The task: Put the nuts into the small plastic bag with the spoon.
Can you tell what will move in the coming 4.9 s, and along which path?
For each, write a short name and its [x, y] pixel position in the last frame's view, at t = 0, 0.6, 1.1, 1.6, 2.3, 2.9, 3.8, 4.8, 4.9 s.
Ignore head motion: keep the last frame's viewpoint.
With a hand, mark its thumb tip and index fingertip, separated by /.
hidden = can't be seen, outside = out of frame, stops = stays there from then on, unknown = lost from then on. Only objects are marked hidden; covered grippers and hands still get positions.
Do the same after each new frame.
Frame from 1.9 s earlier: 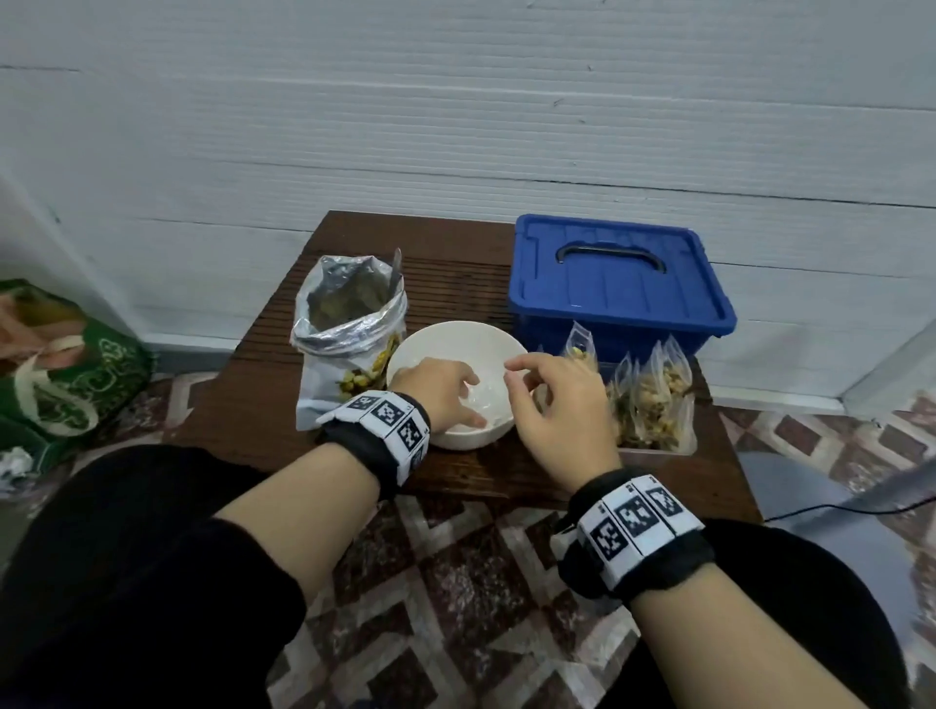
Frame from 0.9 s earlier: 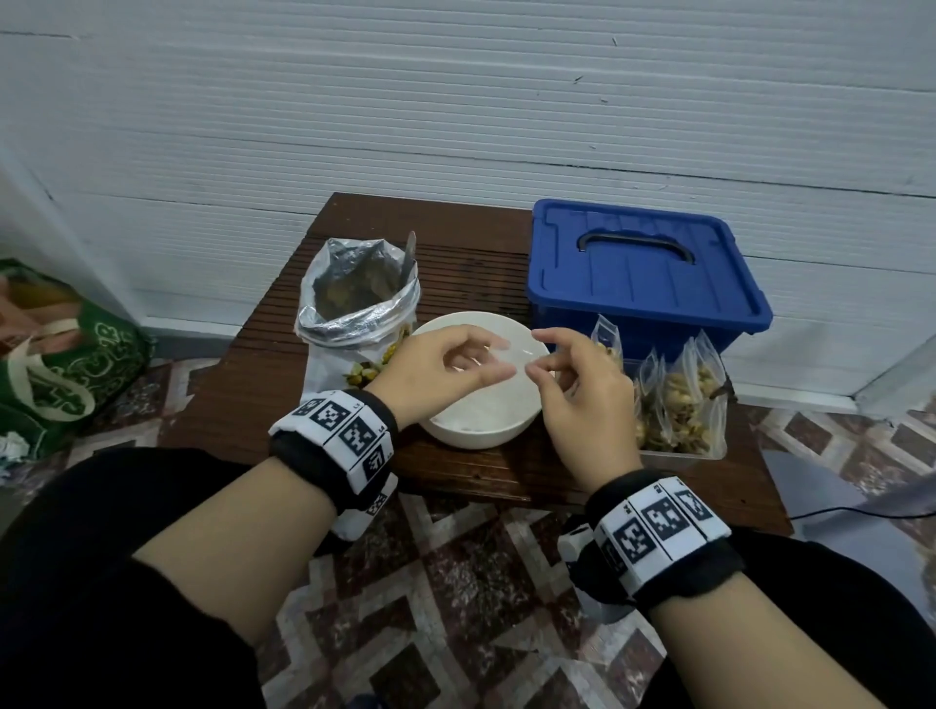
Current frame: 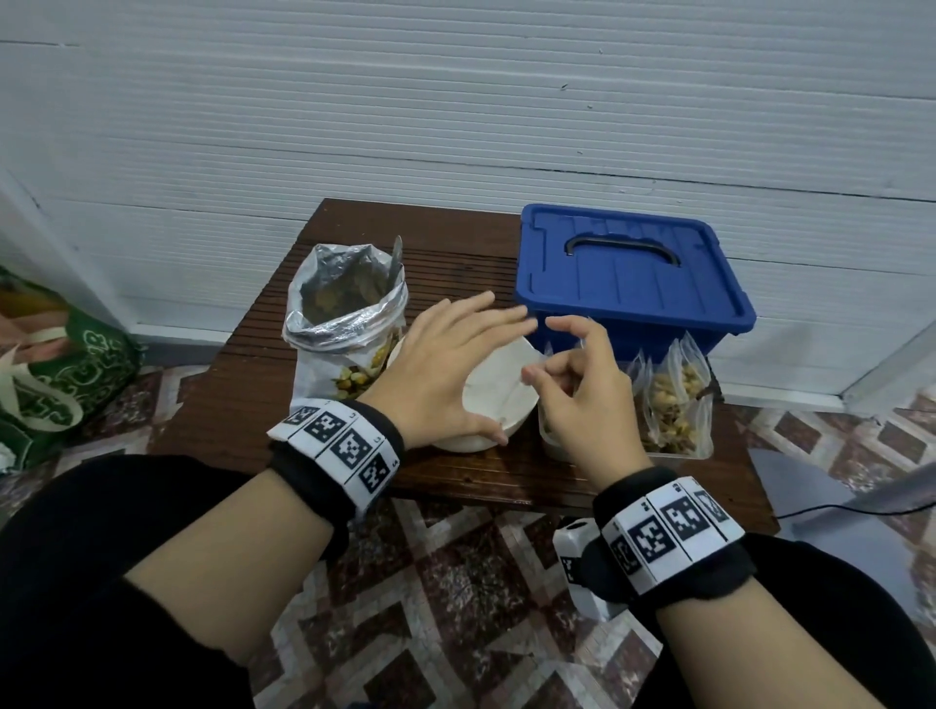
metal spoon: [395, 263] [395, 263] [394, 259] [393, 254] [381, 288] [391, 301] [427, 237] [357, 301] [362, 297]
small clear plastic bag: [505, 368] [493, 368] [449, 266] [267, 219] [308, 265] [304, 266] [302, 270] [290, 270] [290, 271]
left hand: [514, 447]/[532, 322] [523, 401]/[512, 355] [490, 299]/[472, 237] [322, 236]/[288, 213] [352, 296]/[331, 259] [350, 294]/[334, 255] [347, 306]/[340, 249] [327, 301]/[321, 266] [328, 302]/[322, 265]
right hand: [524, 372]/[544, 325] [534, 360]/[539, 336] [521, 286]/[521, 271] [386, 239]/[403, 233] [386, 264]/[385, 278] [417, 248]/[406, 276] [496, 176]/[467, 194] [353, 293]/[356, 304] [355, 284]/[365, 303]

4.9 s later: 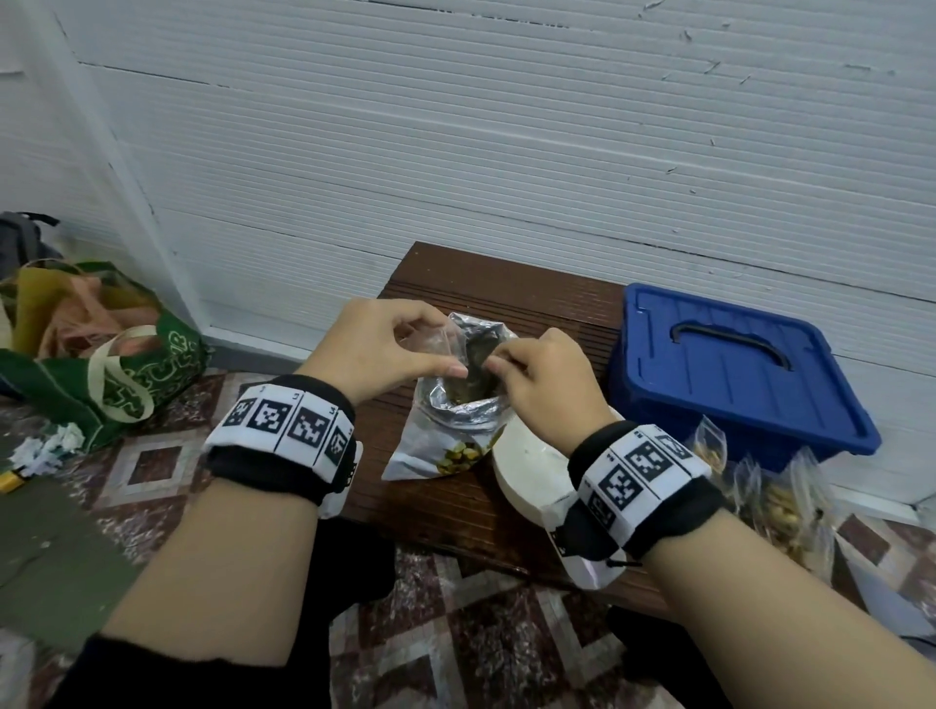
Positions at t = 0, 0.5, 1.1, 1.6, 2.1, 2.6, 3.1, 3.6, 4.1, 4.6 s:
metal spoon: [488, 370] [525, 362] [563, 311] [542, 302] [535, 282] [565, 289] [487, 361] [522, 351] [564, 302] [550, 305]
small clear plastic bag: [437, 344] [441, 338] [442, 339] [471, 346] [466, 331] [437, 318] [448, 334] [440, 330] [434, 335] [456, 338]
left hand: [470, 379]/[464, 340] [472, 372]/[461, 332] [477, 376]/[464, 329] [502, 380]/[495, 332] [485, 365]/[479, 311] [458, 345]/[451, 307] [463, 363]/[462, 317] [458, 362]/[451, 313] [458, 361]/[449, 316] [486, 373]/[473, 322]
right hand: [488, 359]/[489, 375] [580, 310]/[556, 329] [636, 254]/[606, 273] [592, 254]/[566, 270] [589, 234]/[566, 242] [639, 234]/[613, 246] [486, 356]/[486, 374] [578, 296]/[554, 313] [645, 244]/[613, 259] [612, 256]/[582, 275]

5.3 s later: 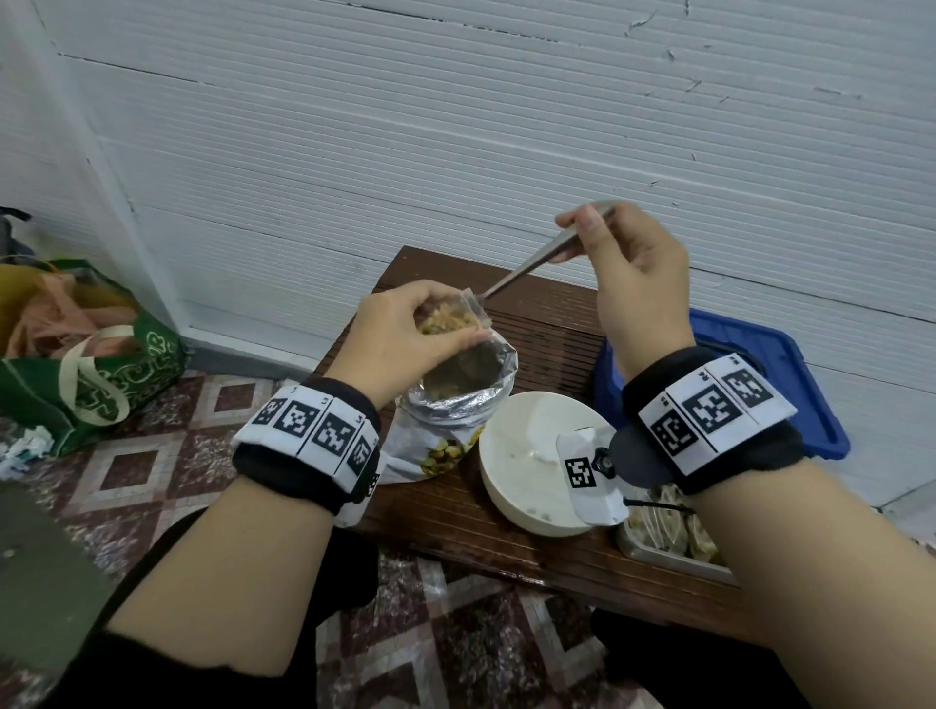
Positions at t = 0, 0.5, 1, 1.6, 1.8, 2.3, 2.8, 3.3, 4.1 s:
metal spoon: [524, 269] [537, 312] [497, 347] [508, 350] stops
small clear plastic bag: [449, 317] [416, 294] [442, 299] [604, 358] [675, 413] [737, 468] [750, 468] [753, 477] [742, 497]
left hand: [490, 338]/[469, 305] [443, 288]/[422, 277] [471, 298]/[452, 274] [634, 378]/[627, 329] [701, 445]/[689, 371] [734, 496]/[724, 441] [695, 467]/[684, 428] [667, 483]/[662, 444] [753, 541]/[728, 473]
right hand: [587, 214]/[561, 227] [603, 255]/[581, 276] [503, 341]/[509, 350] [650, 331]/[641, 364] [701, 383]/[695, 410] [752, 432]/[771, 468] [795, 427]/[799, 453] [779, 440]/[785, 464] [771, 463]/[771, 476]

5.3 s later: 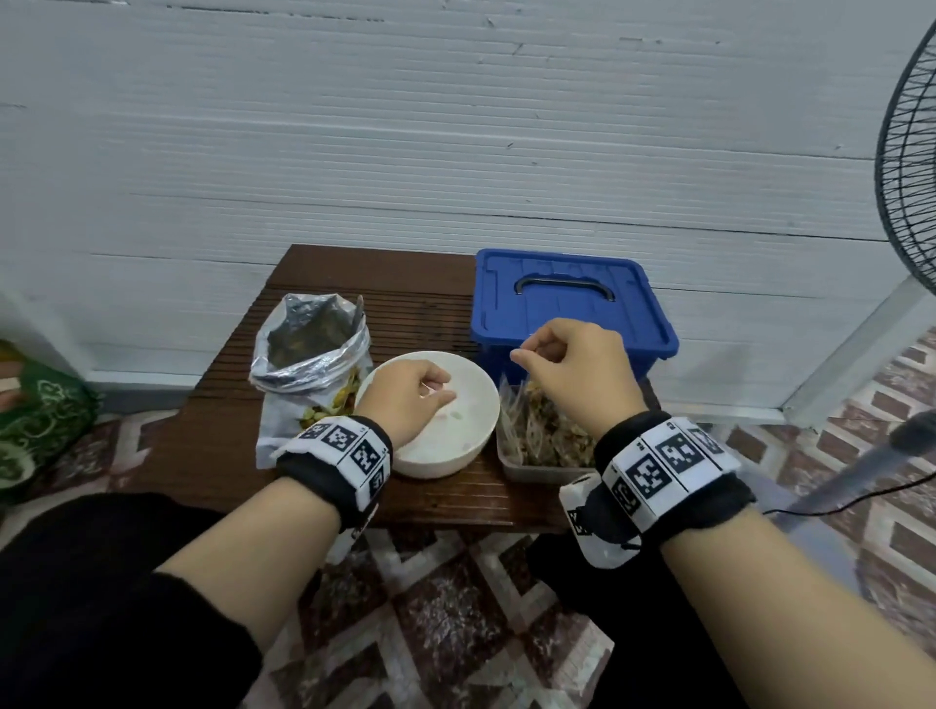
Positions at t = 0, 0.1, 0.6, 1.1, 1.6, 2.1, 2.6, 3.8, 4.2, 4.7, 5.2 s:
metal spoon: [358, 313] [358, 313] [358, 313] [358, 313] [358, 313] [358, 313] [358, 313] [358, 313] [350, 312] [339, 312] [340, 340]
small clear plastic bag: hidden hidden [442, 433] [439, 342] [448, 342] [466, 374] [446, 384] [442, 374] [364, 265] [267, 296] [287, 315]
left hand: [454, 395]/[449, 383] [446, 420]/[435, 391] [444, 436]/[443, 418] [437, 364]/[440, 361] [424, 336]/[429, 346] [464, 442]/[490, 349] [476, 413]/[469, 366] [471, 394]/[461, 351] [391, 274]/[374, 245] [297, 300]/[274, 294] [319, 326]/[304, 299]
right hand: [510, 350]/[521, 360] [483, 357]/[490, 362] [451, 391]/[449, 384] [462, 389]/[481, 343] [478, 383]/[493, 346] [481, 384]/[496, 344] [480, 376]/[487, 351] [507, 344]/[500, 344] [447, 299]/[437, 306] [336, 303]/[345, 300] [336, 333]/[346, 341]

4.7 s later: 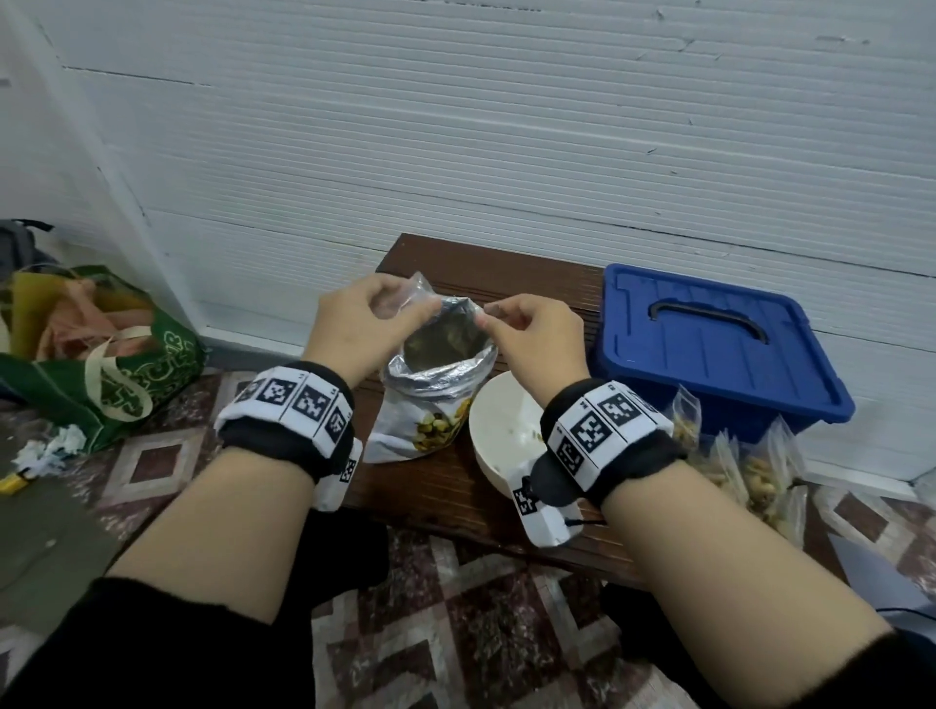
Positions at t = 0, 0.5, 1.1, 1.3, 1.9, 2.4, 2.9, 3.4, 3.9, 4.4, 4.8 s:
metal spoon: [477, 322] [475, 351] [478, 364] [495, 344] [536, 285] [479, 272] [516, 236] [454, 350] [482, 341] [530, 279] [499, 270]
small clear plastic bag: [409, 297] [427, 319] [422, 315] [407, 306] [404, 317] [416, 319] [396, 303] [413, 312] [399, 306] [388, 308] [415, 314]
left hand: [439, 305]/[416, 295] [458, 335]/[443, 304] [453, 331]/[439, 299] [440, 324]/[427, 293] [442, 342]/[431, 310] [459, 341]/[445, 312] [424, 318]/[408, 289] [435, 331]/[423, 306] [432, 324]/[422, 305] [417, 322]/[409, 293] [445, 339]/[437, 300]
right hand: [476, 313]/[482, 310] [474, 345]/[483, 355] [521, 313]/[523, 338] [557, 290]/[551, 315] [611, 234]/[601, 262] [537, 210]/[541, 231] [609, 182]/[610, 204] [448, 354]/[466, 367] [530, 288]/[523, 316] [610, 233]/[598, 263] [569, 209]/[559, 237]

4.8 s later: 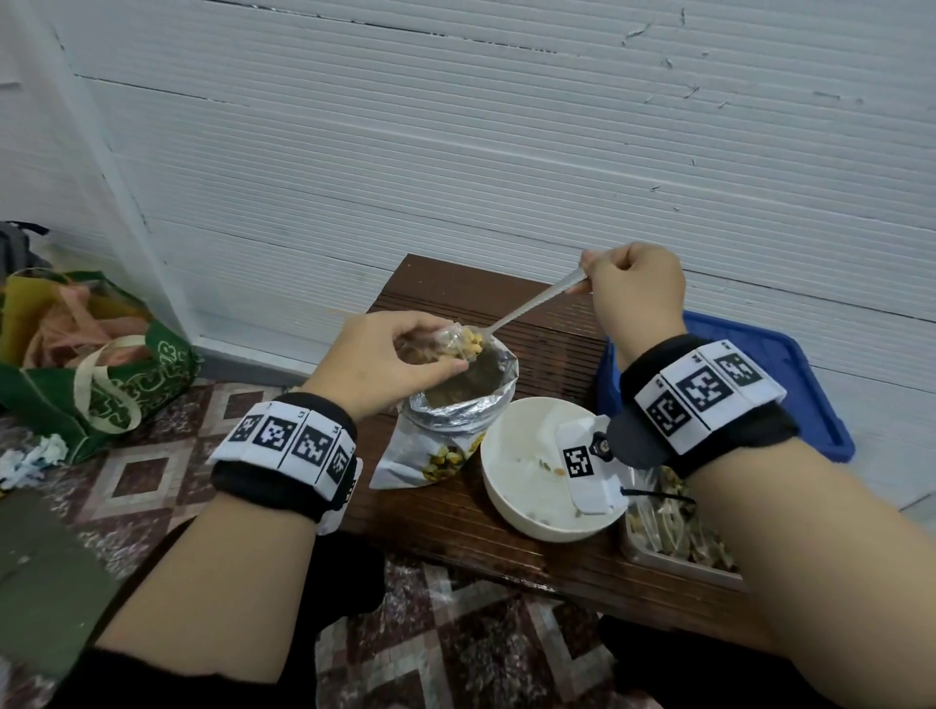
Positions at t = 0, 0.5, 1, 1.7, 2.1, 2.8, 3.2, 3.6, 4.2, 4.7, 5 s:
metal spoon: [524, 308] [542, 259] [481, 370] [506, 372] [542, 332] [491, 281] [557, 268] [505, 375] [515, 368] [523, 362] [523, 362]
small clear plastic bag: [436, 345] [419, 329] [426, 341] [422, 338] [406, 332] [430, 331] [407, 322] [416, 315] [579, 365] [714, 457] [721, 478]
left hand: [466, 371]/[457, 332] [447, 338]/[435, 324] [453, 353]/[439, 335] [447, 351]/[440, 333] [438, 342]/[430, 320] [467, 345]/[455, 317] [421, 306]/[415, 290] [422, 292]/[417, 269] [589, 350]/[587, 313] [725, 481]/[705, 404] [720, 508]/[710, 474]
right hand: [590, 251]/[580, 278] [630, 204]/[634, 221] [474, 364]/[490, 380] [552, 316]/[549, 342] [615, 282]/[609, 303] [541, 212]/[548, 229] [644, 206]/[645, 231] [509, 343]/[522, 365] [622, 301]/[620, 354] [742, 416]/[742, 447] [747, 433]/[749, 470]

